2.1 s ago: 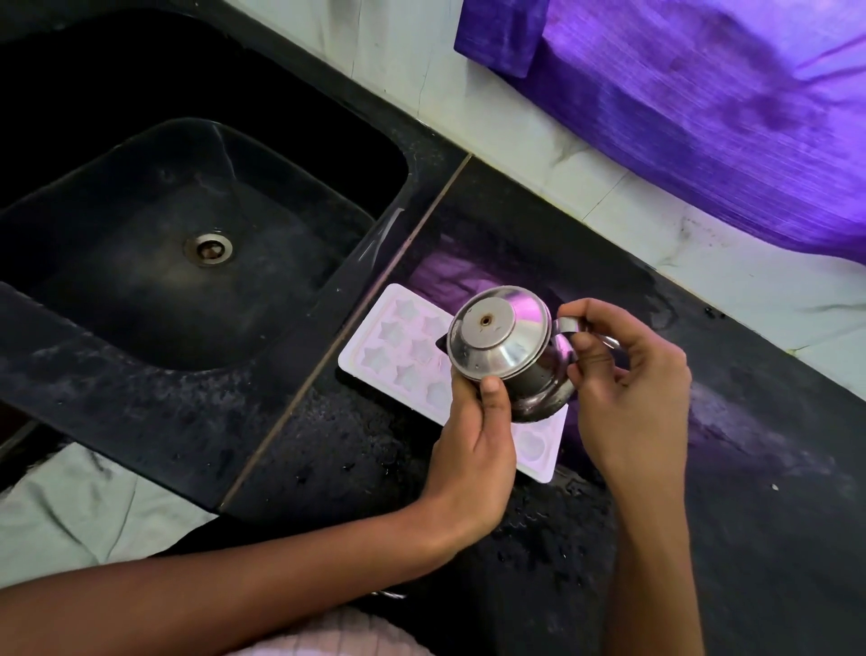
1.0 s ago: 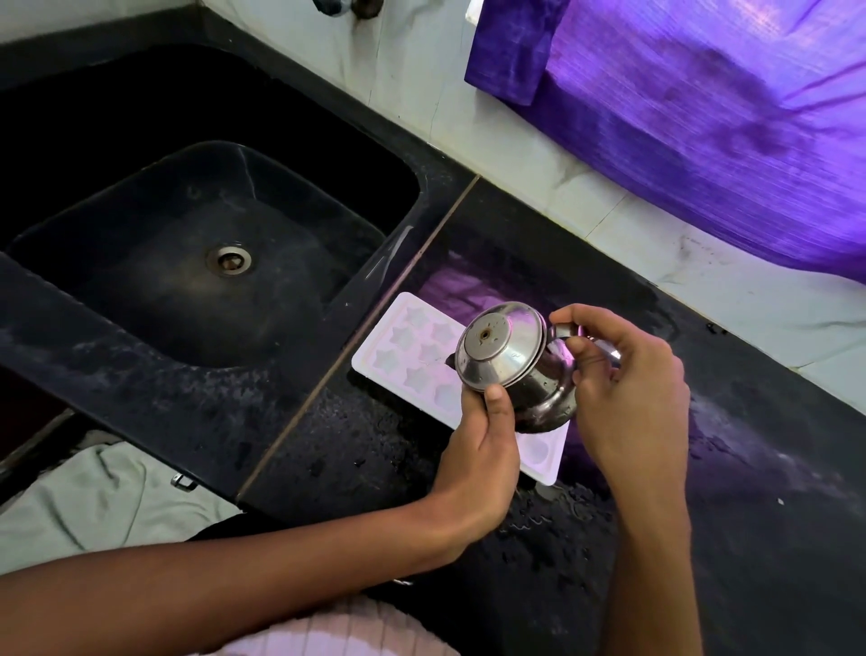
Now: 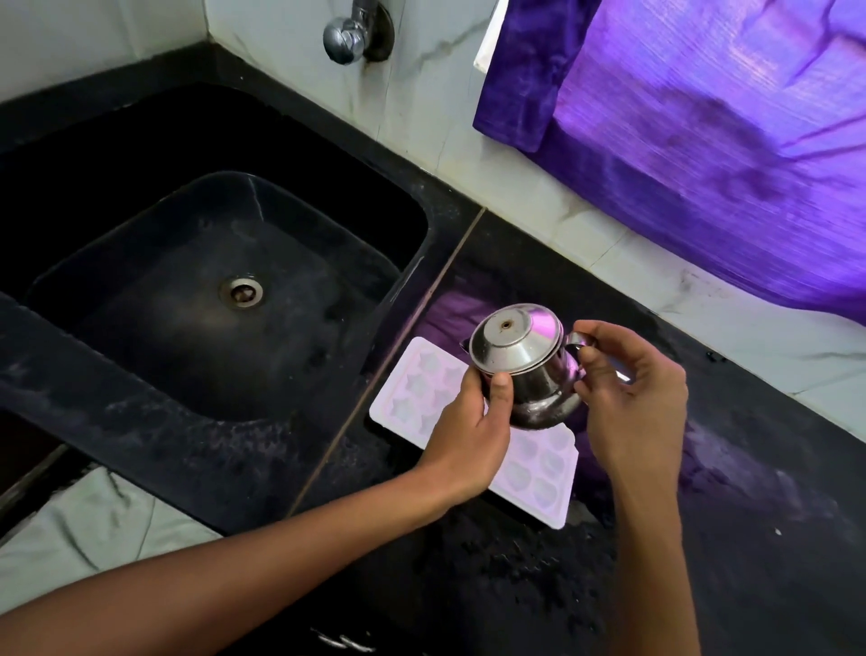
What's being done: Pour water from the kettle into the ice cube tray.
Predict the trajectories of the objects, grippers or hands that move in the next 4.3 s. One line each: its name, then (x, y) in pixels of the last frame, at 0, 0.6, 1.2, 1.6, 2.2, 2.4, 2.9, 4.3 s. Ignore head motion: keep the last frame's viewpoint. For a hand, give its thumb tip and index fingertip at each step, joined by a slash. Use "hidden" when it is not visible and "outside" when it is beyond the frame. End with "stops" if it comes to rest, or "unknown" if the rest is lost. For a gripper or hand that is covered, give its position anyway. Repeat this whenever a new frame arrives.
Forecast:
small steel kettle: (526, 365) (512, 360) (513, 358) (511, 356) (498, 368) (496, 378) (500, 381) (487, 395)
left hand: (510, 365)/(512, 351) (490, 356)/(500, 365) (491, 356)/(503, 362) (492, 355)/(504, 361) (483, 374)/(486, 354) (476, 383)/(484, 366) (480, 384)/(492, 380) (482, 412)/(465, 374)
right hand: (584, 347)/(574, 322) (561, 339)/(544, 315) (562, 337)/(545, 314) (563, 336)/(545, 312) (558, 353)/(541, 328) (551, 357)/(531, 334) (549, 352)/(530, 331) (540, 368)/(518, 351)

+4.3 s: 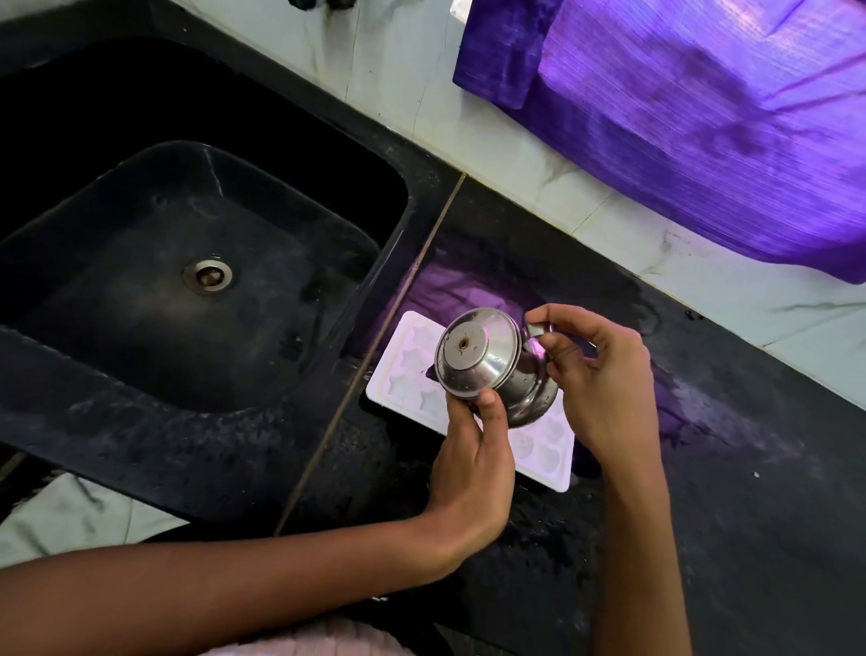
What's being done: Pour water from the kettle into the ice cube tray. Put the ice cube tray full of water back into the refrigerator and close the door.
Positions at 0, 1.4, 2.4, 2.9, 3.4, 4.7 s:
small steel kettle: (494, 365) (499, 360) (519, 259) (504, 231) (502, 228) (503, 240)
left hand: (492, 382)/(468, 346) (498, 380)/(477, 342) (511, 260)/(505, 241) (502, 234)/(486, 218) (492, 232)/(479, 216) (368, 383)/(382, 353)
right hand: (546, 333)/(525, 317) (553, 326)/(532, 309) (572, 274)/(571, 252) (534, 257)/(536, 238) (530, 254)/(535, 236) (571, 474)/(566, 455)

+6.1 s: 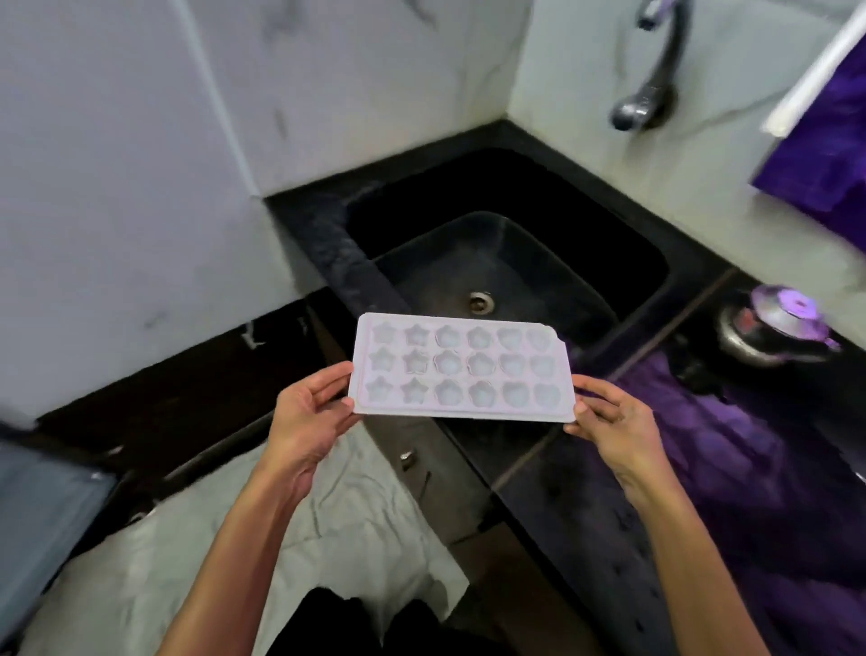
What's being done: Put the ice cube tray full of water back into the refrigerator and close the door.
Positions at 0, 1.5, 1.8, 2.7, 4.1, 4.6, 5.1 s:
white ice cube tray: (461, 368) outside outside hidden hidden hidden hidden
left hand: (353, 403)/(357, 365) outside outside unknown
right hand: (575, 401)/(567, 379) outside outside unknown

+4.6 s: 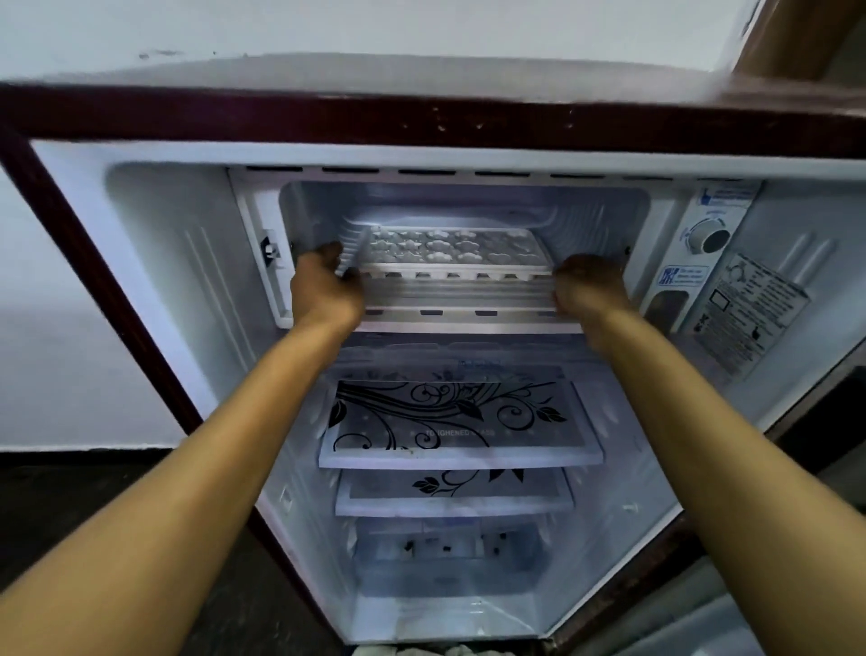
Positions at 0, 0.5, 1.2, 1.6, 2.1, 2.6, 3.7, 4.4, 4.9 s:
maroon refrigerator door: (737, 602) (737, 602) (737, 602) outside outside outside outside (536, 573) (523, 453)
left hand: (344, 272)/(356, 255) (413, 514)/(397, 416) unknown
right hand: (564, 268)/(552, 283) (668, 517)/(650, 453) unknown

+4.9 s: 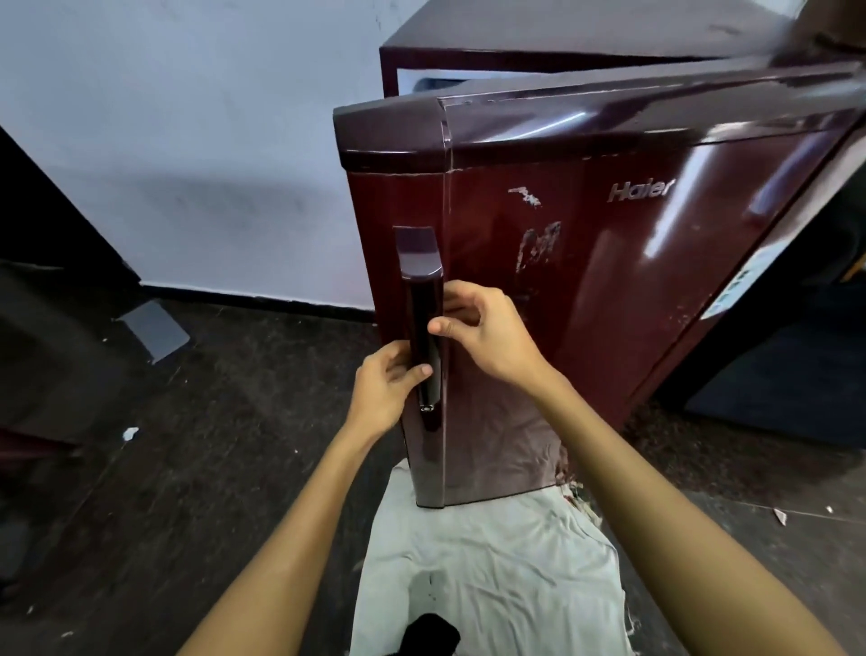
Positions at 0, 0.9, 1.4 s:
maroon refrigerator door: (568, 271) (544, 233) (545, 234)
left hand: (429, 367)/(426, 346) (409, 278)/(409, 262) (408, 272)/(410, 256)
right hand: (426, 321)/(422, 292) (408, 234)/(416, 214) (408, 227)/(412, 212)

